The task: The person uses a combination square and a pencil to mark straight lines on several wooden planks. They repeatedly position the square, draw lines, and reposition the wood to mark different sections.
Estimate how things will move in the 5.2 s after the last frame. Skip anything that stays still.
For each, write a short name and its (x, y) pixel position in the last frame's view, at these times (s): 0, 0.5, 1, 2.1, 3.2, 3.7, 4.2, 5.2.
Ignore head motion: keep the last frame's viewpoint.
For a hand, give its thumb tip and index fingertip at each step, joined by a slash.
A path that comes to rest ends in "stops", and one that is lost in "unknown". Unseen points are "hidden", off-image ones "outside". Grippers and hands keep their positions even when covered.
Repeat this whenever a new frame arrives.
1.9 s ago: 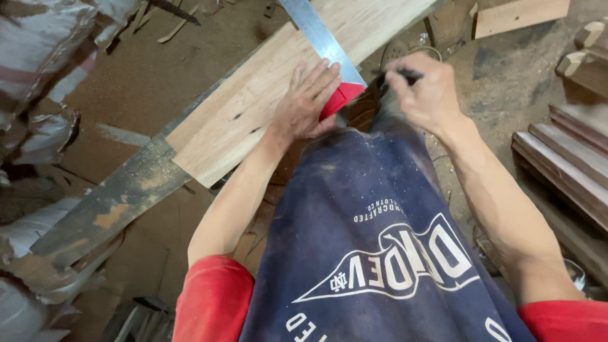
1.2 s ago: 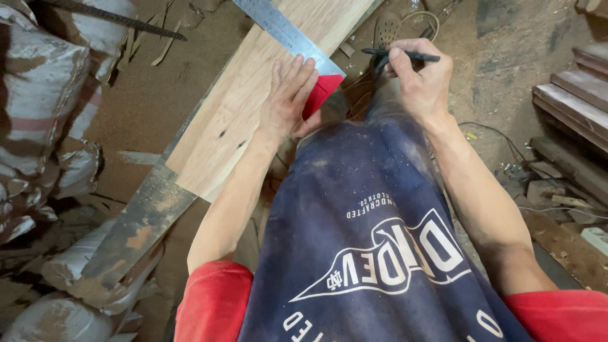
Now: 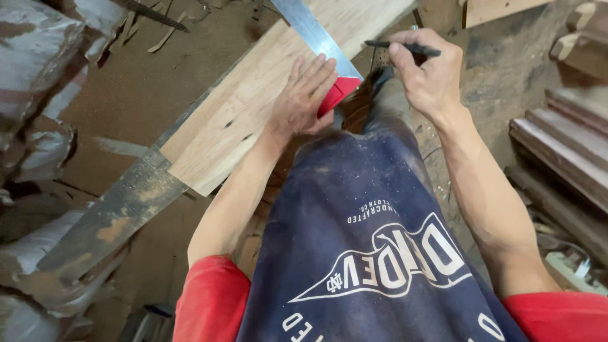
metal try square with red handle: (323, 49) (328, 45) (320, 38) (275, 30) (301, 47) (300, 48) (313, 33) (317, 31)
black pencil: (403, 47) (427, 59) (364, 30) (450, 60) (375, 62) (355, 71) (400, 55) (377, 55)
left hand: (330, 114)/(334, 74) (336, 110)/(338, 70) (337, 114)/(336, 72) (242, 28)/(243, 12) (272, 43)/(268, 28) (272, 45)/(266, 28) (284, 29)/(279, 13) (287, 26)/(281, 12)
right hand: (394, 50)/(394, 45) (422, 52)/(421, 51) (359, 29)/(360, 20) (443, 54)/(441, 53) (367, 58)/(367, 56) (344, 66)/(342, 62) (393, 53)/(394, 49) (372, 50)/(371, 49)

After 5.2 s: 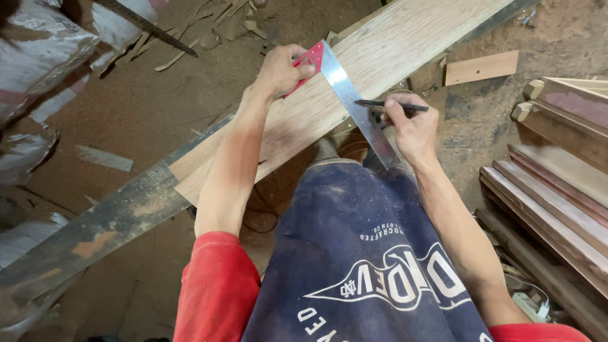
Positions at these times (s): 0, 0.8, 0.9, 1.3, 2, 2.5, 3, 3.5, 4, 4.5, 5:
metal try square with red handle: (337, 78) (398, 86) (415, 111) (493, 106) (509, 41) (435, 32) (488, 42) outside outside outside outside
black pencil: (391, 105) (419, 107) (439, 116) (487, 119) (514, 77) (466, 70) (500, 98) outside outside outside outside
left hand: (312, 71)/(308, 58) (367, 88)/(366, 73) (402, 129)/(410, 100) (362, 117)/(369, 49) (378, 66)/(360, 34) (422, 100)/(412, 76) (450, 102)/(444, 97) (598, 71)/outside outside outside outside
right hand: (388, 101)/(386, 100) (423, 102)/(405, 106) (441, 105)/(427, 104) (489, 106)/(470, 117) (503, 56)/(485, 75) (440, 73)/(440, 87) (473, 129)/(492, 96) outside outside outside outside

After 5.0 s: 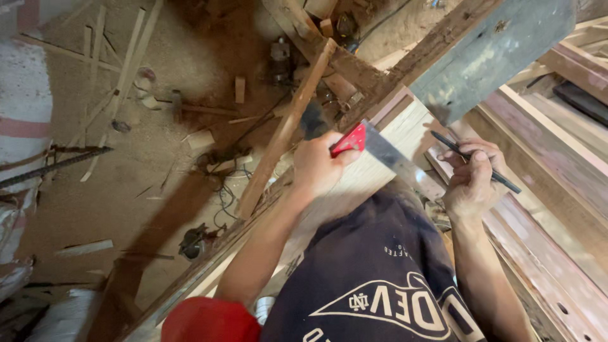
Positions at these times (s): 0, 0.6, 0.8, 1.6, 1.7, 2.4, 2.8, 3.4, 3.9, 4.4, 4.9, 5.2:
metal try square with red handle: (382, 150) (379, 145) (377, 144) (376, 144) (376, 143) (377, 143) (377, 144) (358, 200) (321, 329) (255, 306) (182, 334) (185, 335)
black pencil: (475, 161) (439, 168) (429, 169) (420, 165) (418, 165) (423, 163) (421, 163) (461, 218) (381, 303) (275, 295) (157, 307) (166, 313)
left hand: (360, 152)/(348, 143) (358, 153)/(345, 143) (358, 152)/(344, 143) (358, 153)/(341, 141) (358, 152)/(341, 140) (357, 151)/(341, 141) (357, 150)/(340, 141) (359, 210)/(344, 206) (370, 325)/(358, 337) (307, 331)/(303, 338) (178, 337)/outside (170, 323)/outside
right hand: (483, 154)/(467, 150) (431, 164)/(427, 159) (421, 165)/(418, 159) (411, 158)/(410, 153) (409, 160)/(409, 155) (417, 161)/(417, 154) (413, 160)/(412, 155) (453, 208)/(439, 199) (362, 304)/(383, 305) (273, 292)/(287, 295) (166, 305)/(165, 306) (174, 314)/(171, 314)

